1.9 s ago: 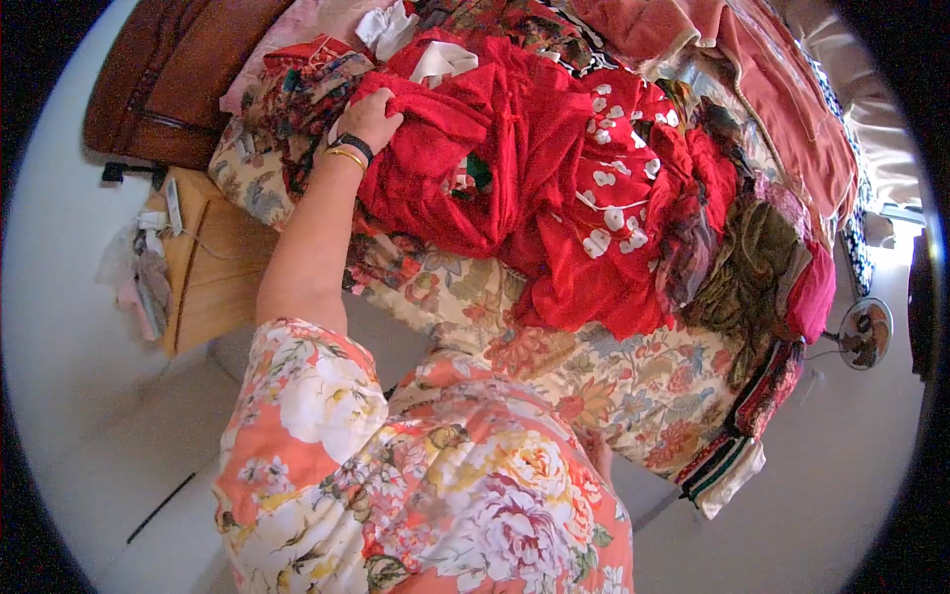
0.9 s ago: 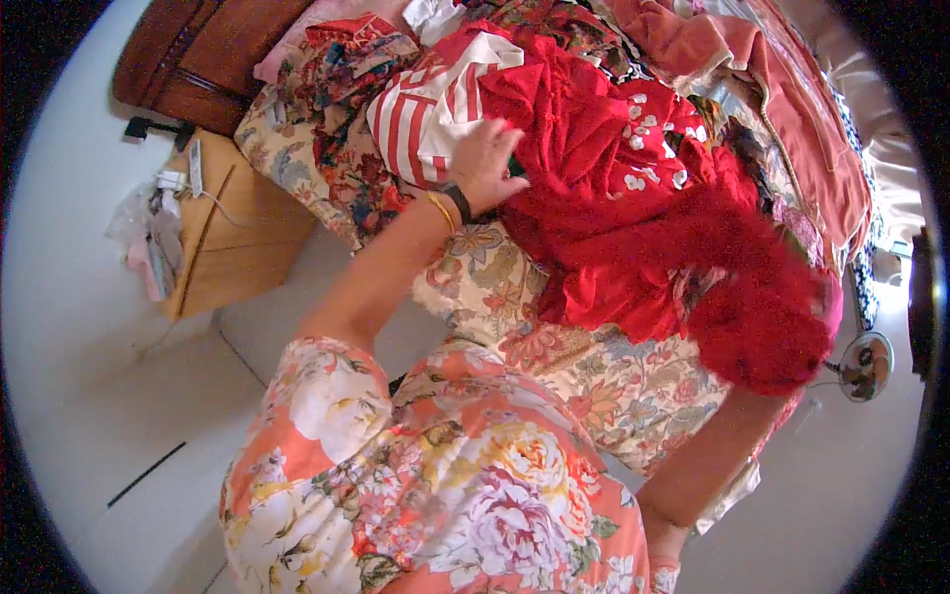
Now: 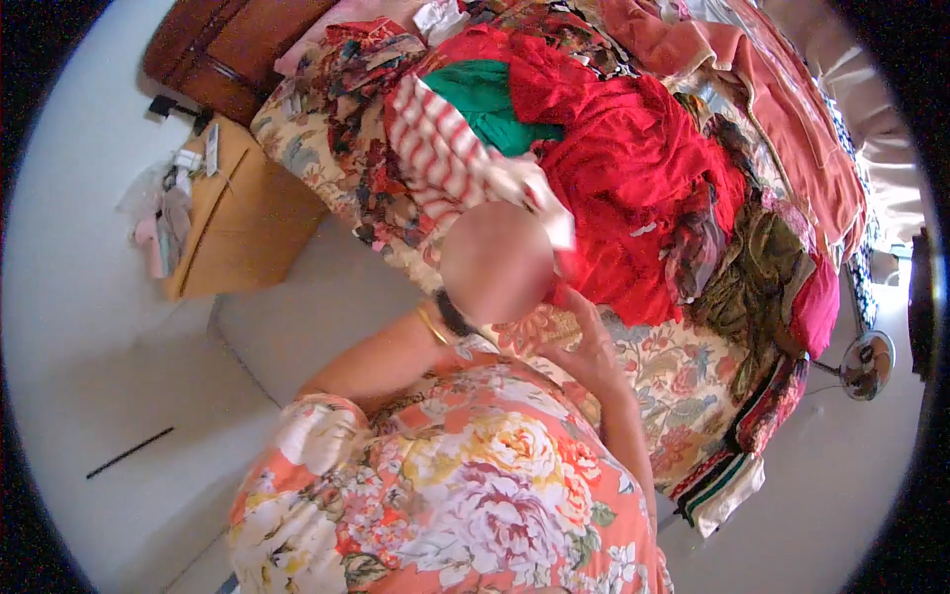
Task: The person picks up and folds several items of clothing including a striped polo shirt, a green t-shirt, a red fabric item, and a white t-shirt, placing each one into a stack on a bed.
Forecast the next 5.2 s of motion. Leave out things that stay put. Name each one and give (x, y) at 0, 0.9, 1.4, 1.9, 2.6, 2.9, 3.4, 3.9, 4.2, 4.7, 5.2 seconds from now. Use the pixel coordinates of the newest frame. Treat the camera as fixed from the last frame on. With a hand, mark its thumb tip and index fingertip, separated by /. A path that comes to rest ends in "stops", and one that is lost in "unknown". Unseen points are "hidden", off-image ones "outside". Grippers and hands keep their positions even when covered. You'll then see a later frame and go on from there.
red and white striped polo shirt: (463, 166) (665, 270) (720, 310) (688, 276) (765, 380) (764, 355) (743, 275) (773, 268) (784, 274) (773, 295) (772, 357)
left hand: (542, 261)/(548, 239) (695, 216)/(712, 210) (685, 291)/(715, 270) (702, 259)/(726, 243) (615, 346)/(631, 347) (657, 259)/(663, 258) (696, 87)/(708, 92) (777, 61)/(791, 50) (816, 102)/(821, 107) (849, 169)/(850, 174) (865, 221)/(871, 234)
right hand: (551, 326)/(574, 283) (692, 293)/(700, 273) (776, 309)/(790, 289) (732, 312)/(735, 300) (879, 400)/(884, 377) (884, 408)/(888, 384) (881, 409)/(886, 393) (885, 404)/(887, 390) (876, 430)/(877, 421) (847, 458)/(846, 452) (822, 515)/(828, 498)

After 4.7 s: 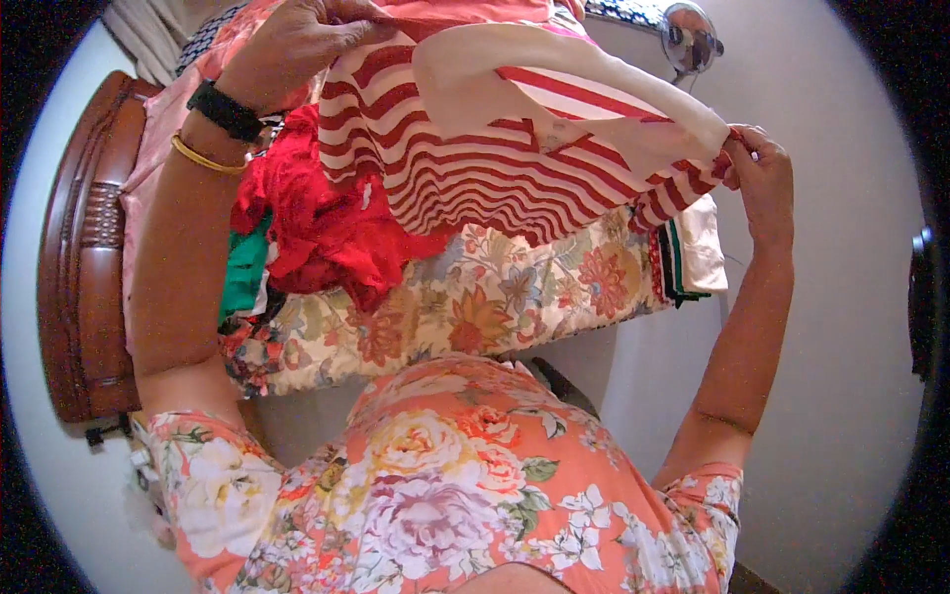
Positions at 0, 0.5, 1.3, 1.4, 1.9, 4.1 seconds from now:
red and white striped polo shirt: (512, 160) (574, 189) (642, 189) (639, 209) (587, 237) (476, 278)
left hand: (399, 21)/(412, 20) (476, 19)/(498, 15) outside/(620, 12) outside/(641, 18) (610, 55)/(647, 87) (423, 342)/(414, 326)
right hand: (726, 136)/(719, 135) (771, 187)/(756, 174) (825, 236)/(814, 196) (824, 247)/(816, 208) (768, 224)/(756, 198) (545, 283)/(541, 275)

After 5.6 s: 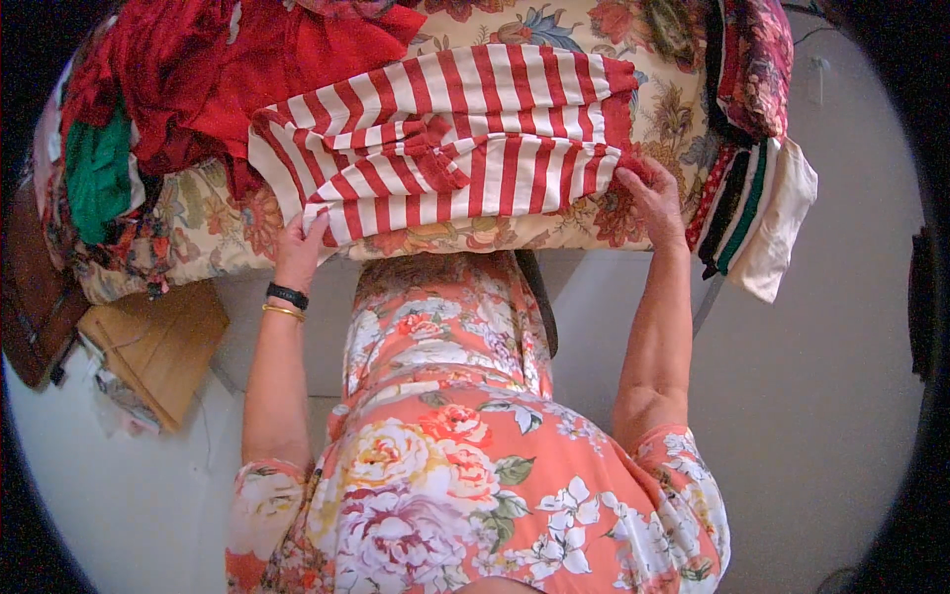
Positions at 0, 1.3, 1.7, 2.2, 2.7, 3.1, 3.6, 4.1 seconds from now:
red and white striped polo shirt: (453, 146) (456, 165) (458, 165) (459, 173) (435, 180) stops
left hand: (325, 216)/(329, 211) (322, 137)/(319, 160) (307, 155)/(309, 154) (336, 157)/(332, 148) (332, 166)/(326, 161) (284, 148)/(283, 149) (272, 149)/(261, 145) (360, 199)/(364, 178)
right hand: (620, 168)/(622, 158) (620, 105)/(627, 111) (633, 115)/(638, 115) (617, 145)/(632, 140) (586, 134)/(596, 123) (535, 144)/(552, 106) unknown

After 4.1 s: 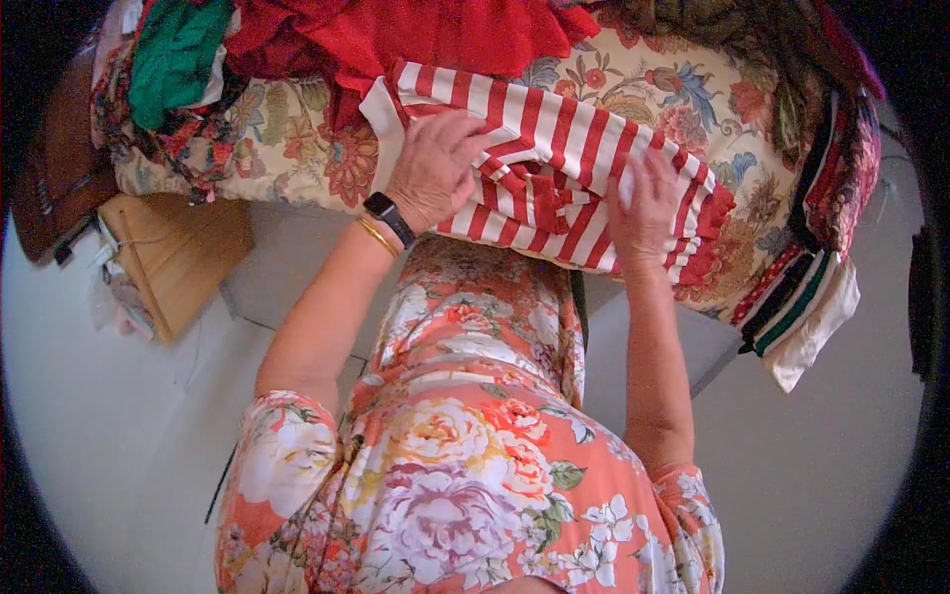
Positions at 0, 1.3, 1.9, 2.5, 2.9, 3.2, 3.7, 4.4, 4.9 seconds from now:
left hand: (466, 159)/(480, 140) (498, 188)/(501, 155) (486, 192)/(493, 171) (520, 196)/(534, 171) (521, 197)/(533, 171) (523, 195)/(534, 170) (480, 187)/(477, 161) (474, 203)/(483, 180) (409, 118)/(402, 118)
right hand: (611, 180)/(628, 157) (548, 174)/(559, 163) (563, 124)/(575, 109) (533, 76)/(556, 63) (540, 85)/(560, 66) (559, 63)/(573, 57) (474, 219)/(471, 199) (502, 210)/(497, 180) (480, 237)/(482, 221)

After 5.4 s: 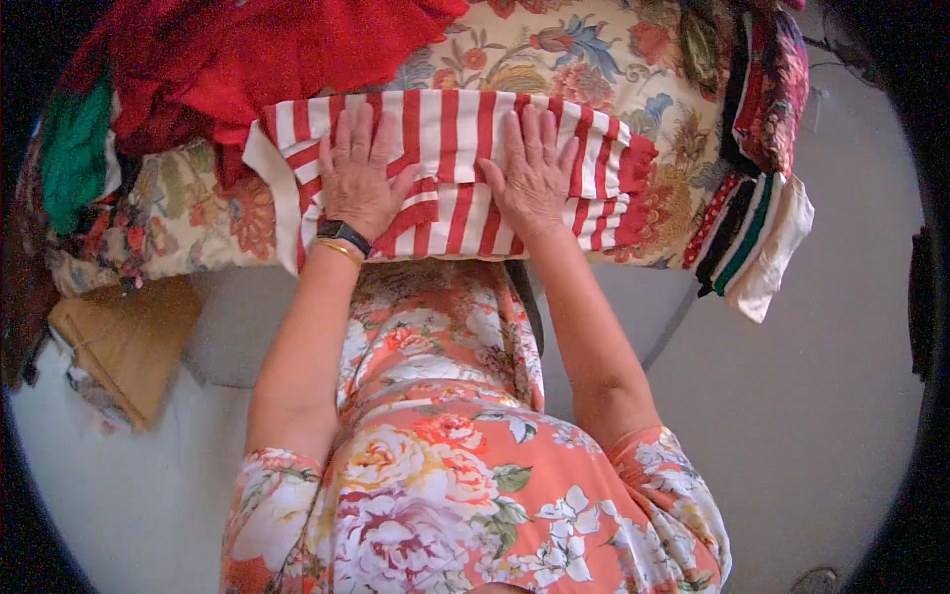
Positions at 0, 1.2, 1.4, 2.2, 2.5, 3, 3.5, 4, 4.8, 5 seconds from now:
red and white striped polo shirt: (453, 175) (375, 178) (358, 175) (379, 178) (528, 158) (512, 163) (515, 157) stops
left hand: (414, 166)/(390, 112) (359, 204)/(342, 168) (258, 194)/(305, 165) (301, 188)/(302, 182) (440, 154)/(426, 146) (440, 177)/(415, 132) (429, 133)/(411, 128) (501, 153)/(482, 75) (495, 235)/(499, 171) (509, 221)/(500, 160)
right hand: (483, 164)/(510, 113) (508, 156)/(509, 126) (369, 181)/(371, 162) (445, 157)/(452, 137) (600, 150)/(604, 133) (584, 194)/(588, 198) (552, 151)/(578, 127) (558, 108)/(591, 75) (585, 197)/(606, 186) (580, 188)/(599, 170)

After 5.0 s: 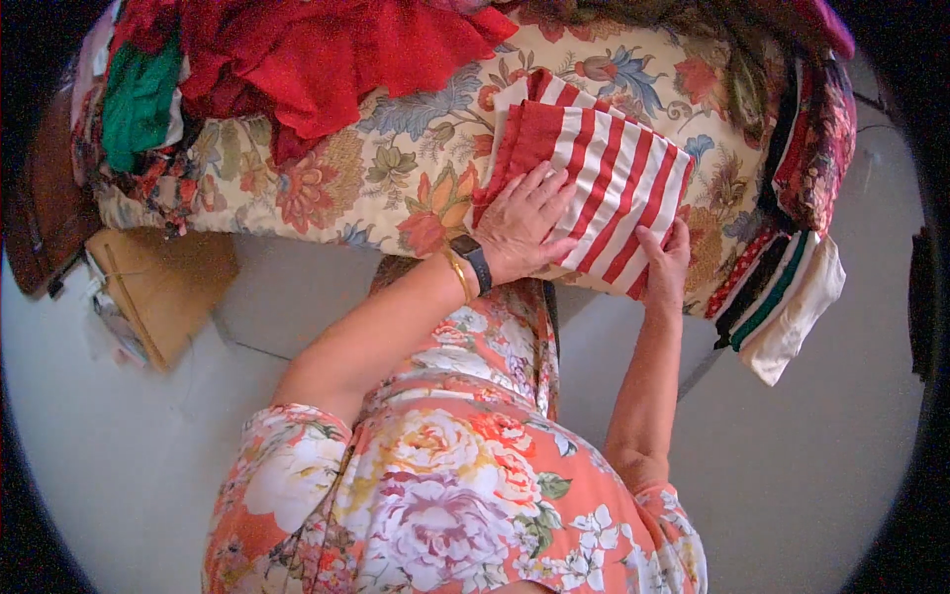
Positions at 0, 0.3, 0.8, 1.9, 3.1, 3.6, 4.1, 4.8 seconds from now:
red and white striped polo shirt: (591, 181) (569, 166) (555, 165) (550, 160) (560, 151) (569, 155) (560, 152) (554, 156)
left hand: (572, 241)/(573, 183) (507, 138)/(548, 156) (519, 189)/(525, 182) (499, 192)/(492, 183) (519, 142)/(515, 132) (512, 128)/(510, 96) (482, 130)/(464, 126) (508, 149)/(507, 130)
right hand: (641, 223)/(661, 209) (557, 191)/(588, 149) (583, 176)/(607, 145) (605, 154)/(592, 139) (634, 161)/(651, 161) (629, 186)/(625, 177) (652, 172)/(645, 182) (607, 177)/(593, 164)

